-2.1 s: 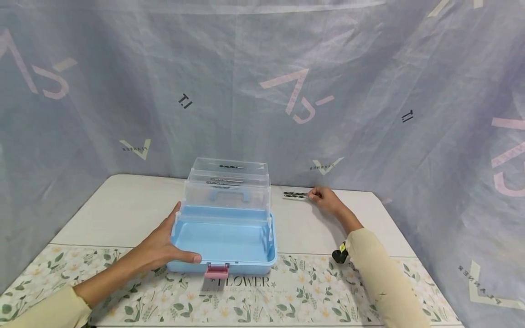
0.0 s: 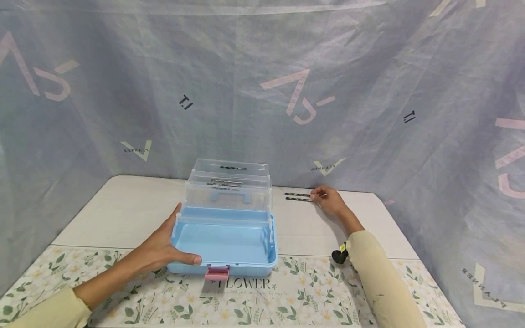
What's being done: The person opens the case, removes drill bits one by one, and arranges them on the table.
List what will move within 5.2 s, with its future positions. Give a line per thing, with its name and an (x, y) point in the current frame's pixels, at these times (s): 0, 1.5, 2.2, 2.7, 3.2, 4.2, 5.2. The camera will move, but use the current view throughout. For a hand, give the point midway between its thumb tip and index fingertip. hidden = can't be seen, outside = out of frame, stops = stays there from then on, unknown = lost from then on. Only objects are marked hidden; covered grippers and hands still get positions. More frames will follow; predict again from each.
short black twist drill bit: (233, 168) (233, 168) (233, 168) (233, 168) (233, 168) (239, 170) (246, 165)
right hand: (313, 196) (282, 172) (257, 167) (250, 167) (244, 169) (251, 171) (256, 171)

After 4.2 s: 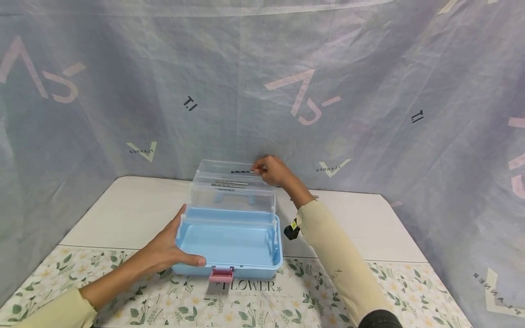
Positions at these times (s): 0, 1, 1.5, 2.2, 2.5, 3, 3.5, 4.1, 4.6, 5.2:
short black twist drill bit: (244, 171) (251, 166) (255, 167) (266, 171) (272, 173) (282, 176) (292, 179) (302, 195) (302, 203) (303, 203)
right hand: (255, 171) (261, 172) (268, 173) (278, 175) (284, 177) (294, 179) (304, 182) (312, 196) (313, 204) (313, 205)

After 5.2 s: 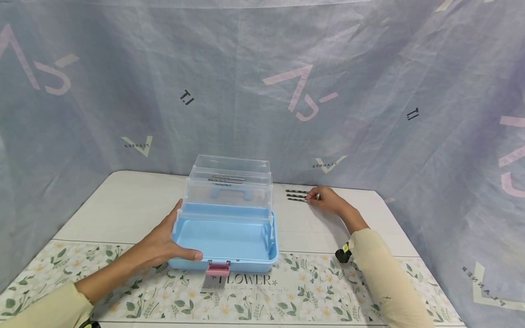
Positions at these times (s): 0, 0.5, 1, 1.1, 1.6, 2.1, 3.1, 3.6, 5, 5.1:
right hand: (309, 201) (308, 201) (308, 201) (308, 200) (306, 197) (297, 190) (269, 168) (254, 167) stops

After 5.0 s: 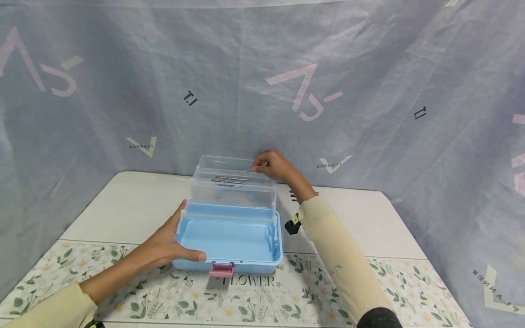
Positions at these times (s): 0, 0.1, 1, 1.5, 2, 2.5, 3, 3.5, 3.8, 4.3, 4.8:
thin silver drill bit: (238, 172) (239, 171) (251, 164) (263, 166) (279, 169) (291, 178) (303, 193) (305, 205) stops
right hand: (253, 170) (254, 170) (266, 165) (280, 168) (296, 172) (306, 180) (318, 195) (321, 204) stops

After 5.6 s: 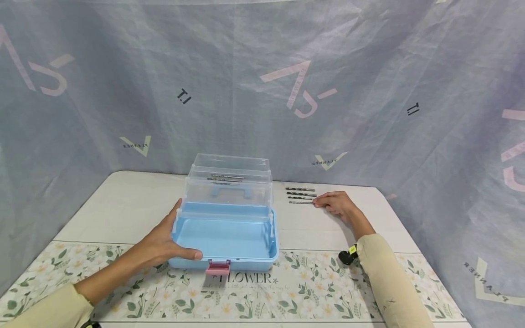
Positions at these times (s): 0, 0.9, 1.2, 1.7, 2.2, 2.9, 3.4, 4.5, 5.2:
right hand: (315, 201) (314, 196) (312, 193) (303, 186) (290, 181) (272, 170) (258, 168) (239, 176) (238, 177)

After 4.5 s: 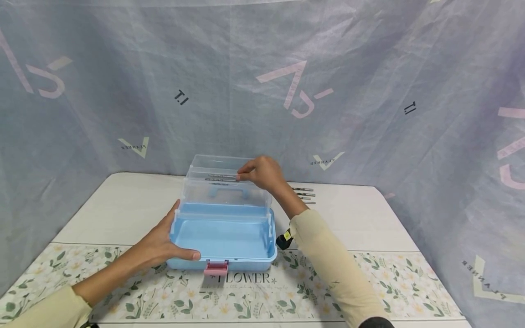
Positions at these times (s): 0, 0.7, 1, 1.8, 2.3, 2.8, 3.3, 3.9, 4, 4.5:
thin silver drill bit: (224, 176) (224, 175) (225, 176) (226, 170) (229, 170) (239, 169) (255, 171) (272, 173) (276, 174) (292, 179)
right hand: (237, 176) (236, 178) (237, 177) (241, 175) (245, 172) (255, 172) (269, 174) (288, 175) (291, 176) (305, 181)

